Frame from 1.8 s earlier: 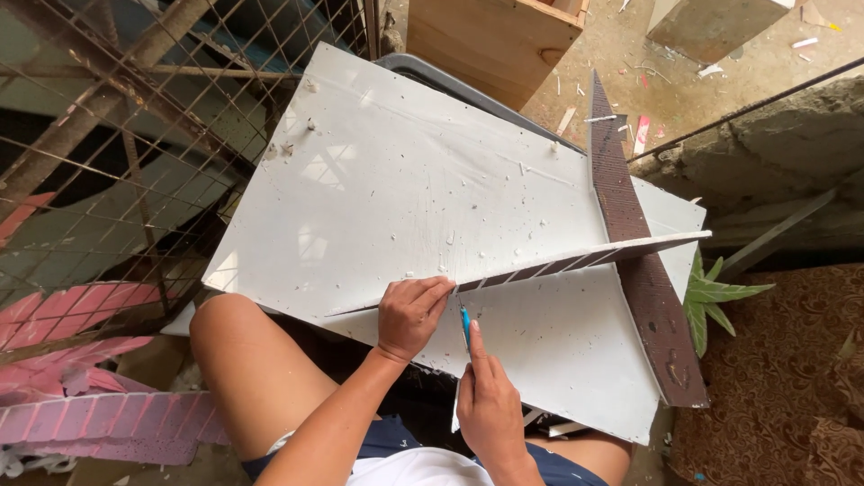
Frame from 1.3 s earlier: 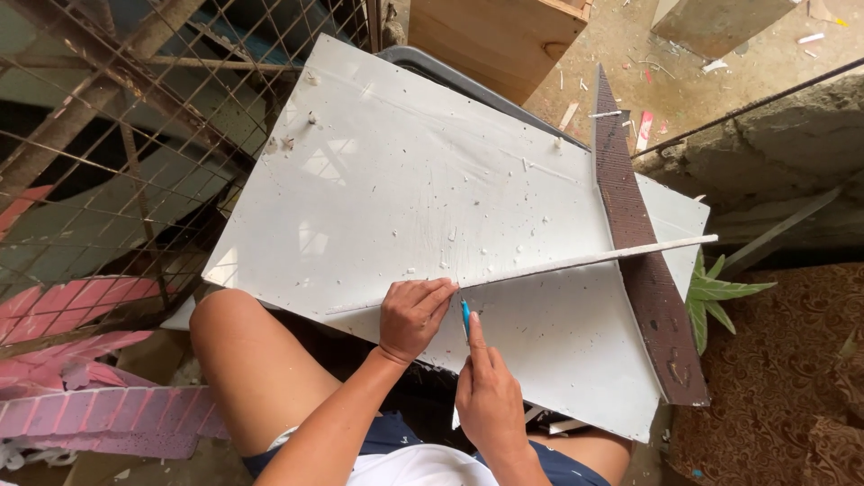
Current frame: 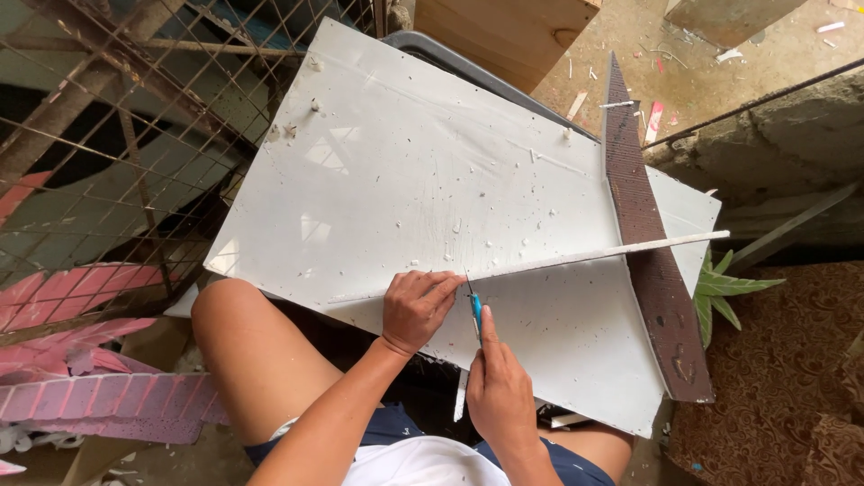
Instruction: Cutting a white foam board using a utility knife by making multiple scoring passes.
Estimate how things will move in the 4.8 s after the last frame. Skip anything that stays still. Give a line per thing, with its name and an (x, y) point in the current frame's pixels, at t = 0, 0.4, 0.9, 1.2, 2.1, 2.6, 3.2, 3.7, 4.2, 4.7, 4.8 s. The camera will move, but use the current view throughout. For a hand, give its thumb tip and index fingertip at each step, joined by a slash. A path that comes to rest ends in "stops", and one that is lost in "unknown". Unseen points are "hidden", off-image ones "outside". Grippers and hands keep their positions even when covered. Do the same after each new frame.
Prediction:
blue utility knife: (477, 312) (486, 320) (483, 322) (483, 323) (483, 319) (482, 315) (478, 310) (494, 307) (474, 317) (478, 304) (482, 307)
right hand: (481, 360)/(486, 309) (488, 355)/(498, 314) (488, 360)/(495, 314) (488, 363)/(495, 315) (488, 349)/(489, 312) (487, 343)/(487, 307) (483, 337)/(483, 303) (497, 334)/(502, 297) (477, 354)/(478, 309) (487, 352)/(485, 302) (487, 347)/(489, 301)

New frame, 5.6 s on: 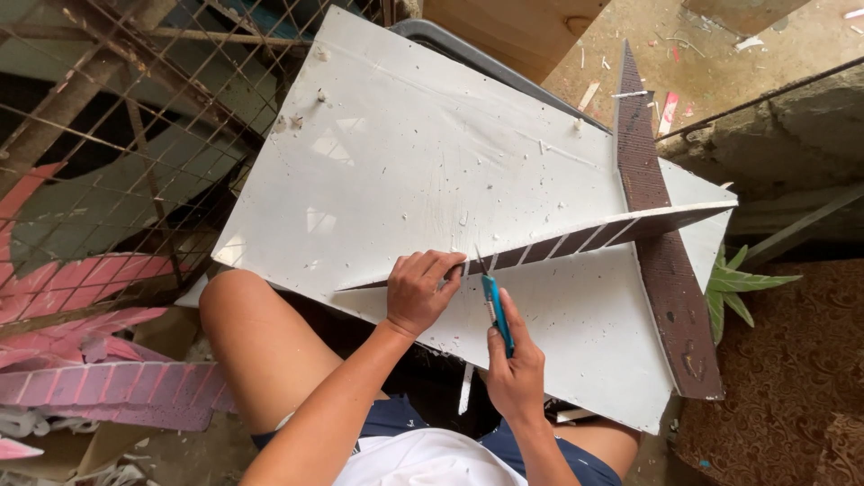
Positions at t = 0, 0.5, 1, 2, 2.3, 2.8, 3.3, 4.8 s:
brown foam blade with white grooves: (541, 248) (543, 254) (543, 254) (526, 248) stops
left hand: (453, 267)/(462, 255) (470, 269)/(466, 273) (482, 280)/(483, 252) (462, 267)/(471, 261) (462, 265)/(471, 260) stops
right hand: (492, 335)/(501, 291) (506, 337)/(512, 301) (505, 337)/(509, 304) (486, 360)/(486, 303) (477, 345)/(484, 299) (498, 340)/(509, 298) (496, 338)/(504, 294) (503, 321)/(504, 288)

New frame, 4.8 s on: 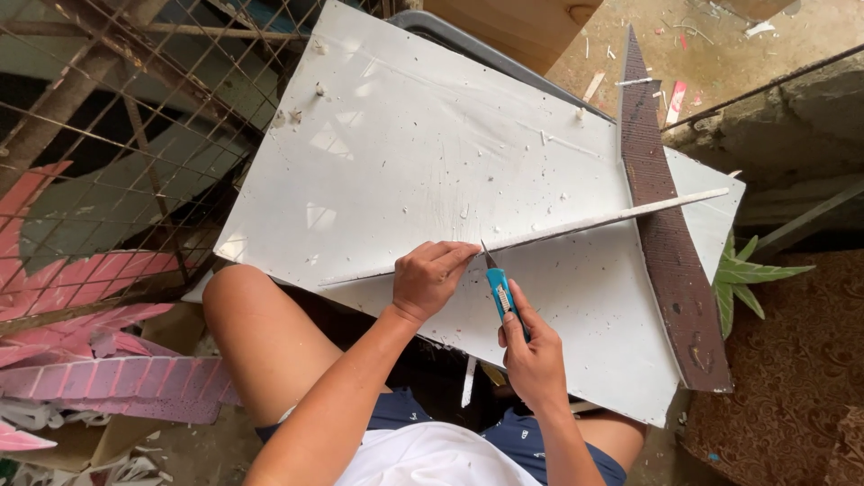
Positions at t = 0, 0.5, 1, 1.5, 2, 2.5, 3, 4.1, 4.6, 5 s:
blue utility knife: (501, 293) (500, 292) (505, 297) (498, 293) (515, 289) (506, 287) (496, 281) (508, 279) (518, 286) (517, 286)
brown foam blade with white grooves: (529, 236) (531, 237) (528, 236) (529, 237) (531, 236) (525, 228) (524, 226) (526, 234) (513, 237) (508, 237)
left hand: (465, 255)/(476, 248) (465, 257)/(467, 244) (461, 255)/(468, 241) (464, 258)/(466, 248) (464, 260)/(464, 244) (464, 242)/(470, 229) (465, 241)/(474, 227) (468, 248)/(472, 239) (461, 244)/(457, 240) (440, 209)/(433, 232)
right hand: (507, 317)/(508, 283) (505, 316)/(506, 280) (508, 323)/(513, 285) (503, 316)/(504, 282) (526, 307)/(524, 272) (502, 311)/(510, 275) (493, 302)/(500, 265) (510, 304)/(514, 262) (516, 309)/(523, 271) (518, 311)/(525, 272)

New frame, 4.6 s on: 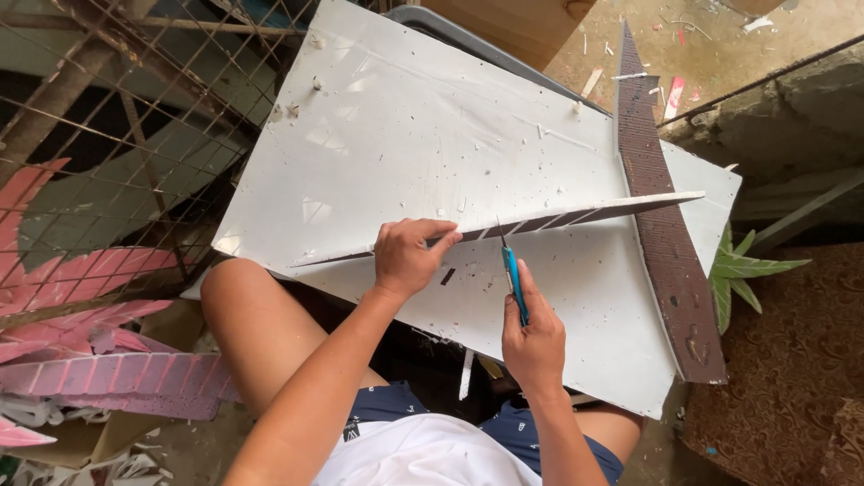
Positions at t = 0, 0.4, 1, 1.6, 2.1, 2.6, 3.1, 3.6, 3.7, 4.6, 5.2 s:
blue utility knife: (513, 274) (512, 274) (496, 282) (481, 281) (481, 276) (484, 275) (490, 279) (492, 280) (491, 277) (497, 282) (493, 276)
left hand: (456, 234)/(452, 230) (435, 199)/(429, 223) (463, 241)/(465, 239) (461, 239)/(464, 242) (460, 240)/(464, 243) (461, 239)/(465, 244) (463, 239)/(475, 235) (464, 240)/(474, 235) (464, 241)/(474, 236) (468, 247)/(471, 246) (467, 244)/(470, 242)
right hand: (511, 298)/(518, 259) (513, 299)/(520, 261) (496, 317)/(506, 270) (486, 325)/(488, 274) (486, 320)/(489, 267) (488, 319)/(492, 268) (494, 322)/(501, 272) (497, 324)/(499, 272) (496, 319)/(499, 268) (501, 314)/(503, 273) (497, 303)/(495, 264)

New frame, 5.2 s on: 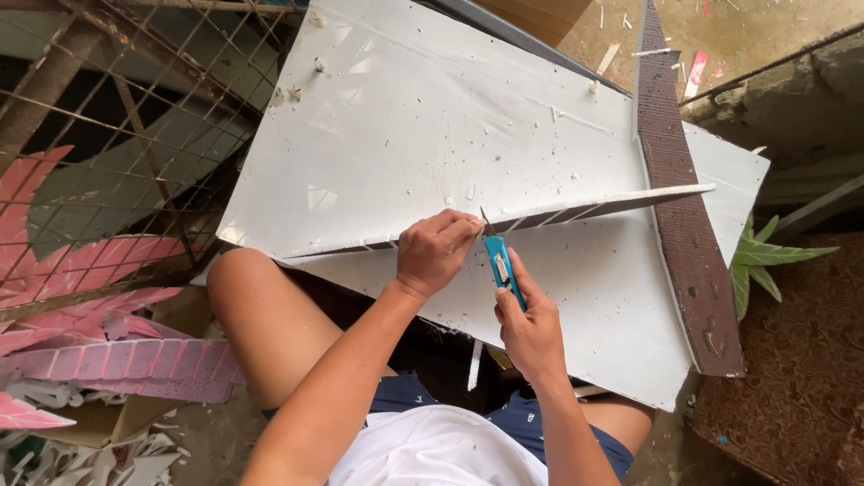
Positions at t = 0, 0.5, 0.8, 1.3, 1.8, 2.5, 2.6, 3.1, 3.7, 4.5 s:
blue utility knife: (501, 265) (500, 266) (513, 266) (494, 274) (491, 269) (505, 264) (504, 265) (498, 260) (521, 262) (520, 264)
left hand: (474, 231)/(477, 229) (473, 230)/(472, 226) (471, 229)/(472, 223) (471, 224)/(470, 225) (470, 220)/(473, 223) (471, 220)/(475, 215) (471, 218)/(476, 212) (473, 221)/(478, 212) (477, 229)/(478, 219) (464, 209)/(460, 192)
right hand: (505, 293)/(504, 252) (502, 295)/(502, 253) (516, 295)/(522, 251) (500, 303)/(497, 258) (498, 303)/(495, 256) (505, 290)/(516, 248) (503, 290)/(514, 249) (501, 286)/(506, 244) (520, 287)/(528, 248) (521, 290)/(527, 247)

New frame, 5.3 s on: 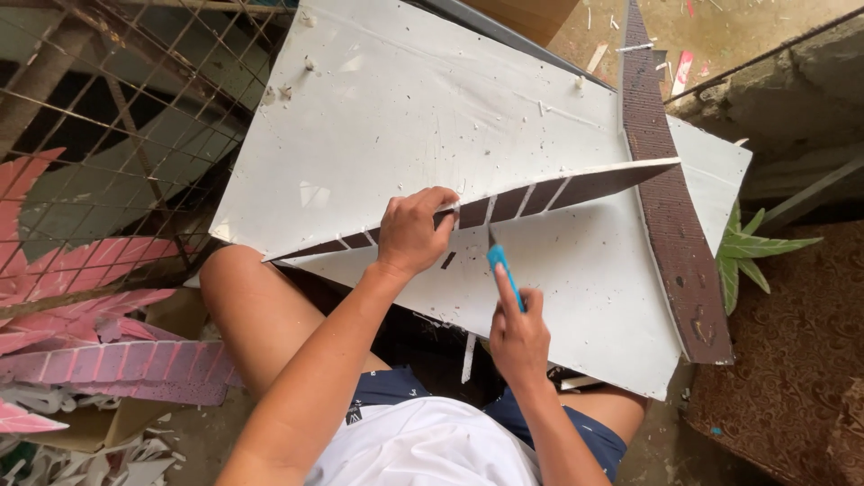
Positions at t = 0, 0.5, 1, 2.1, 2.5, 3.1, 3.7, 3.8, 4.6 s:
blue utility knife: (501, 267) (520, 261) (502, 258) (496, 271) (491, 270) (489, 259) (504, 275) (500, 274) (498, 266)
brown foam blade with white grooves: (475, 211) (473, 195) (465, 204) (461, 214) (462, 219) (459, 216) (464, 222) stops
left hand: (449, 216)/(456, 200) (448, 206)/(463, 190) (462, 209)/(469, 198) (471, 221)/(480, 213) (472, 226)/(481, 218) (474, 228)/(482, 217) (474, 228)/(485, 218) stops
right hand: (506, 306)/(497, 267) (510, 291)/(530, 249) (498, 291)/(509, 244) (496, 305)/(504, 258) (494, 317)/(500, 263) (495, 305)/(498, 255) (505, 318)/(516, 267) (502, 319)/(511, 269) (500, 310)/(510, 256)

